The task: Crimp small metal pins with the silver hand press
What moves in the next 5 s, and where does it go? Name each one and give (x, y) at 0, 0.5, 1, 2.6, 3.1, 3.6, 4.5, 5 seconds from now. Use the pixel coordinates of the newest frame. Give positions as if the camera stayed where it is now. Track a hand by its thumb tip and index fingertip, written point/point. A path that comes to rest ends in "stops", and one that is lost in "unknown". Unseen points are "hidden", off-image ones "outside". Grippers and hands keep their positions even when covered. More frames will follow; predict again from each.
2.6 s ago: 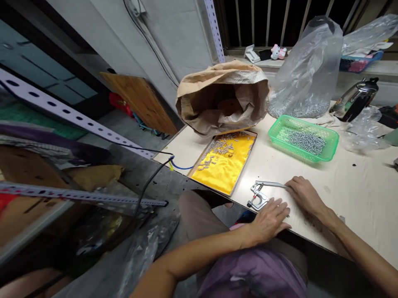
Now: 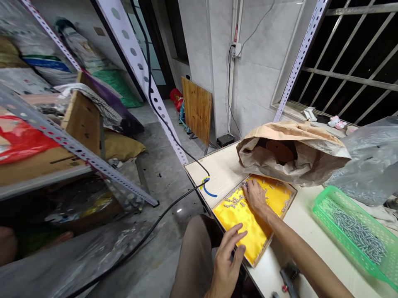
handful of small metal pins: (246, 188) (256, 204) (254, 207) (257, 204) (265, 204) (262, 207) (264, 205) (261, 207)
left hand: (242, 245)/(245, 233) (244, 187)/(254, 186) (250, 188)/(255, 185) unknown
right hand: (244, 185)/(245, 187) (259, 195)/(255, 200) (257, 193)/(251, 186) (260, 186)/(258, 180) (263, 183)/(262, 180) (265, 189)/(262, 179) (262, 184)/(261, 178) (262, 187)/(260, 180)

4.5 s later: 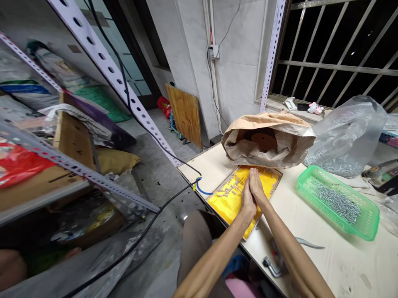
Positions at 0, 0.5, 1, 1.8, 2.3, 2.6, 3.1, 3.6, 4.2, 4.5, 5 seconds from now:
handful of small metal pins: (251, 189) (247, 190) (248, 187) (230, 197) (227, 202) (226, 200) (225, 200) (230, 201) (235, 203) stops

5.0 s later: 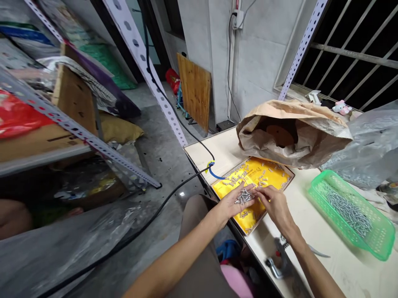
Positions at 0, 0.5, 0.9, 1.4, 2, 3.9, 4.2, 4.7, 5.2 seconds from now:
left hand: (246, 182)/(250, 184) (256, 192)/(257, 191) (254, 192)/(252, 196) (248, 182)/(251, 187) (255, 187)/(256, 185) (250, 180)/(256, 191) (252, 182)/(255, 190) (259, 190)/(256, 190) (248, 180)/(250, 184)
right hand: (258, 192)/(252, 191) (256, 191)/(253, 193) (253, 191)/(255, 197) (259, 188)/(258, 193) (252, 185)/(252, 189) (255, 195)/(248, 194) (256, 194)/(250, 194) (258, 189)/(259, 198) (262, 194)/(258, 192)

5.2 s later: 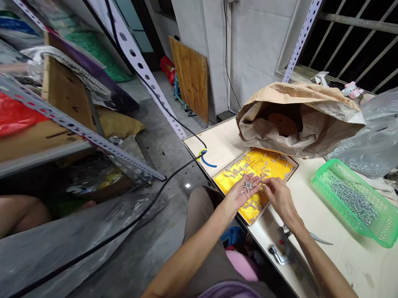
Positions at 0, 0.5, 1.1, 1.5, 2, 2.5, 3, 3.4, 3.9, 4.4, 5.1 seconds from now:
left hand: (250, 172)/(252, 175) (253, 175)/(257, 174) (265, 186)/(259, 189) (255, 174)/(258, 181) (247, 169)/(260, 176) (261, 182)/(260, 185) (253, 172)/(253, 180) (238, 171)/(253, 169) (235, 171)/(250, 167) (264, 182)/(261, 182) (247, 171)/(253, 175)
right hand: (265, 185)/(261, 183) (256, 187)/(252, 185) (260, 181)/(259, 184) (262, 181)/(260, 182) (254, 187)/(251, 189) (257, 183)/(257, 184) (259, 183)/(259, 184) (257, 186)/(251, 184) (255, 188)/(251, 187) (261, 178)/(263, 182) (260, 184)/(259, 186)

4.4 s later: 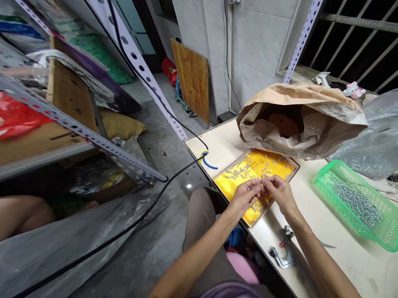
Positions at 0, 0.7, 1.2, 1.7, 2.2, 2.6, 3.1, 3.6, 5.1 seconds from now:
handful of small metal pins: (252, 195) (247, 189) (250, 188) (249, 192) (249, 195) (243, 185) (249, 188) (244, 191) (254, 203)
left hand: (265, 184)/(262, 183) (248, 172)/(254, 177) (244, 172)/(258, 172) (261, 187)/(261, 184) (254, 186)/(255, 195) (235, 169)/(250, 174) (238, 171)/(256, 173) (258, 187)/(255, 187) (226, 172)/(247, 173)
right hand: (262, 180)/(264, 183) (261, 186)/(260, 188) (254, 190)/(250, 189) (260, 185)/(259, 184) (257, 187)/(257, 185) (260, 193)/(255, 191) (253, 189)/(248, 187) (256, 185)/(255, 186) (269, 197)/(269, 200)

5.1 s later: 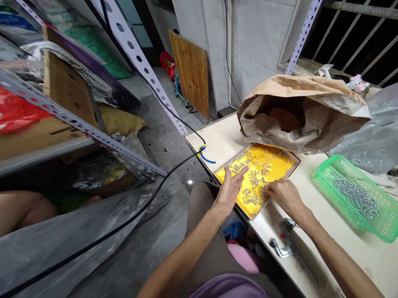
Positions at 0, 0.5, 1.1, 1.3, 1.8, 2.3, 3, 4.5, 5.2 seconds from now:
left hand: (226, 166)/(248, 167) (257, 186)/(259, 183) (254, 186)/(258, 186) (252, 184)/(257, 185) (251, 184)/(255, 183) (256, 194)/(258, 192) (256, 195)/(249, 197) (253, 181)/(253, 183) (255, 186)/(255, 190)
right hand: (269, 191)/(269, 194) (264, 191)/(261, 193) (260, 192)/(258, 194) (268, 183)/(266, 185) (265, 186)/(262, 188) (259, 192)/(257, 195) (258, 187)/(256, 191) (270, 166)/(268, 170) (259, 186)/(262, 192)

